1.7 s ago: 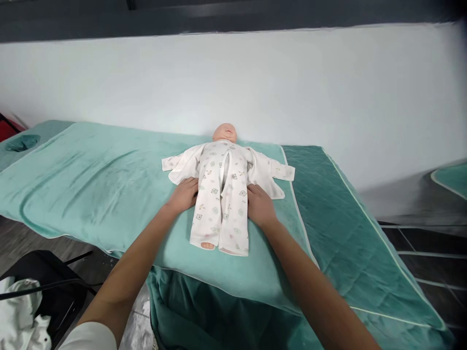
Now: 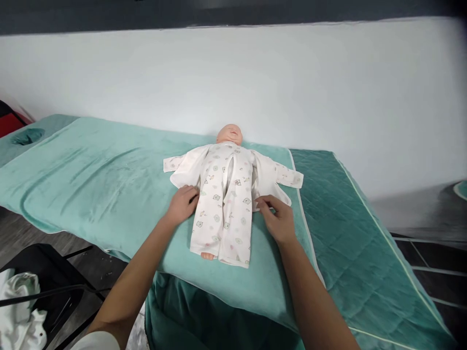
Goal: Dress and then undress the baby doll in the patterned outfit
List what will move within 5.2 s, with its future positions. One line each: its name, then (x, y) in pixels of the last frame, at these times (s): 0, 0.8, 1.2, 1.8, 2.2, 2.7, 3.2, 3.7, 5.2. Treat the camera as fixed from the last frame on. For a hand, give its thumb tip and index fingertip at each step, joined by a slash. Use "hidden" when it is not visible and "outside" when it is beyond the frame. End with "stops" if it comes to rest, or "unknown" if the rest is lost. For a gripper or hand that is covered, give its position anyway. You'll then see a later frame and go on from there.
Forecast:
left hand: (199, 195)/(199, 201) (180, 173)/(178, 177) (237, 182)/(226, 188) (228, 141)/(229, 143) (230, 140)/(229, 144) (232, 135)/(230, 140) (231, 141)/(231, 140) (233, 142)/(233, 140) (231, 154)/(230, 156)
right hand: (260, 201)/(256, 203) (238, 190)/(241, 192) (246, 147)/(248, 151) (238, 144)/(237, 148) (238, 140)/(233, 142) (234, 141)/(233, 142) (237, 139)/(233, 140) (232, 144)/(233, 145) (235, 156)/(236, 161)

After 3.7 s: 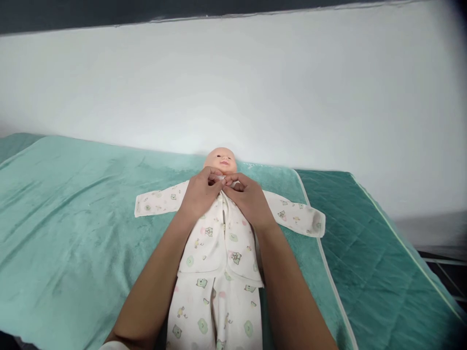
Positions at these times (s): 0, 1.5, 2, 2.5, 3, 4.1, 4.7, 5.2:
left hand: (224, 181)/(224, 177) (222, 204)/(219, 206) (228, 197)/(225, 200) (227, 201)/(227, 200) (222, 206)/(223, 205) (222, 234)/(220, 234) (225, 239)/(223, 237) (221, 245)/(222, 243)
right hand: (222, 185)/(224, 184) (228, 206)/(230, 212) (234, 205)/(230, 201) (225, 212)/(226, 203) (227, 223)/(233, 218) (221, 228)/(232, 245) (228, 234)/(228, 245) (228, 231)/(231, 239)

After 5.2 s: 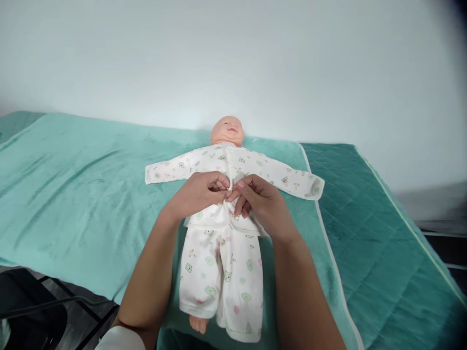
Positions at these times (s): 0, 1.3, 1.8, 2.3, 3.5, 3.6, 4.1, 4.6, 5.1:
left hand: (229, 194)/(229, 194) (224, 194)/(224, 188) (227, 189)/(228, 194) (216, 170)/(216, 176) (226, 158)/(235, 150) (227, 158)/(234, 150) (184, 174)/(186, 158) (147, 180)/(149, 164) (185, 316)/(188, 300)
right hand: (236, 181)/(238, 191) (228, 189)/(231, 190) (230, 186)/(234, 188) (244, 179)/(243, 181) (231, 158)/(222, 150) (231, 160)/(223, 152) (271, 179)/(277, 164) (286, 202)/(299, 187) outside

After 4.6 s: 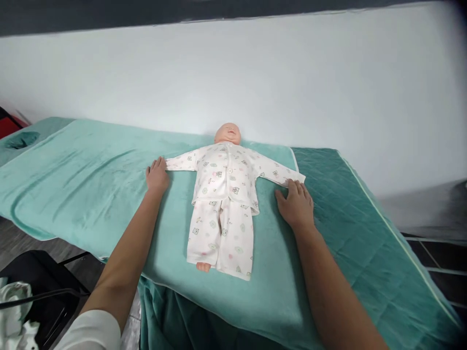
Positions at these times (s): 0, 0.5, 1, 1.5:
left hand: (162, 171)/(164, 159) (192, 270)/(196, 255) (196, 266)/(198, 266) (192, 271)/(194, 262)
right hand: (277, 191)/(288, 180) (293, 342)/(297, 318) (216, 264)/(212, 261) (240, 277)/(233, 260)

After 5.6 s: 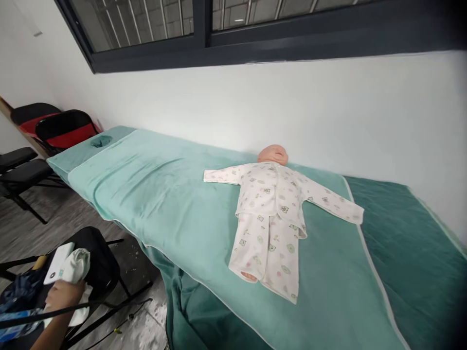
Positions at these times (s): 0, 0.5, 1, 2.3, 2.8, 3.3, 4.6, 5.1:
crumpled white baby garment: hidden hidden (209, 293) (398, 279) stops

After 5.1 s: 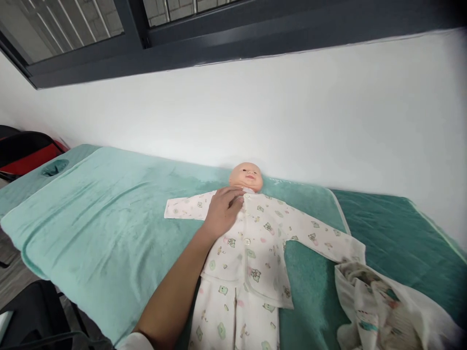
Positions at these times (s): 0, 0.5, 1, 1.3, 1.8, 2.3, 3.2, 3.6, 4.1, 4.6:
left hand: (242, 198)/(251, 196) (243, 198)/(251, 195) (242, 198)/(255, 196) (242, 202)/(255, 199) (243, 219)/(249, 214) (243, 221)/(251, 212) (245, 237)/(248, 236) (250, 245)/(248, 246) (246, 245)/(245, 248) (252, 248)/(252, 245)

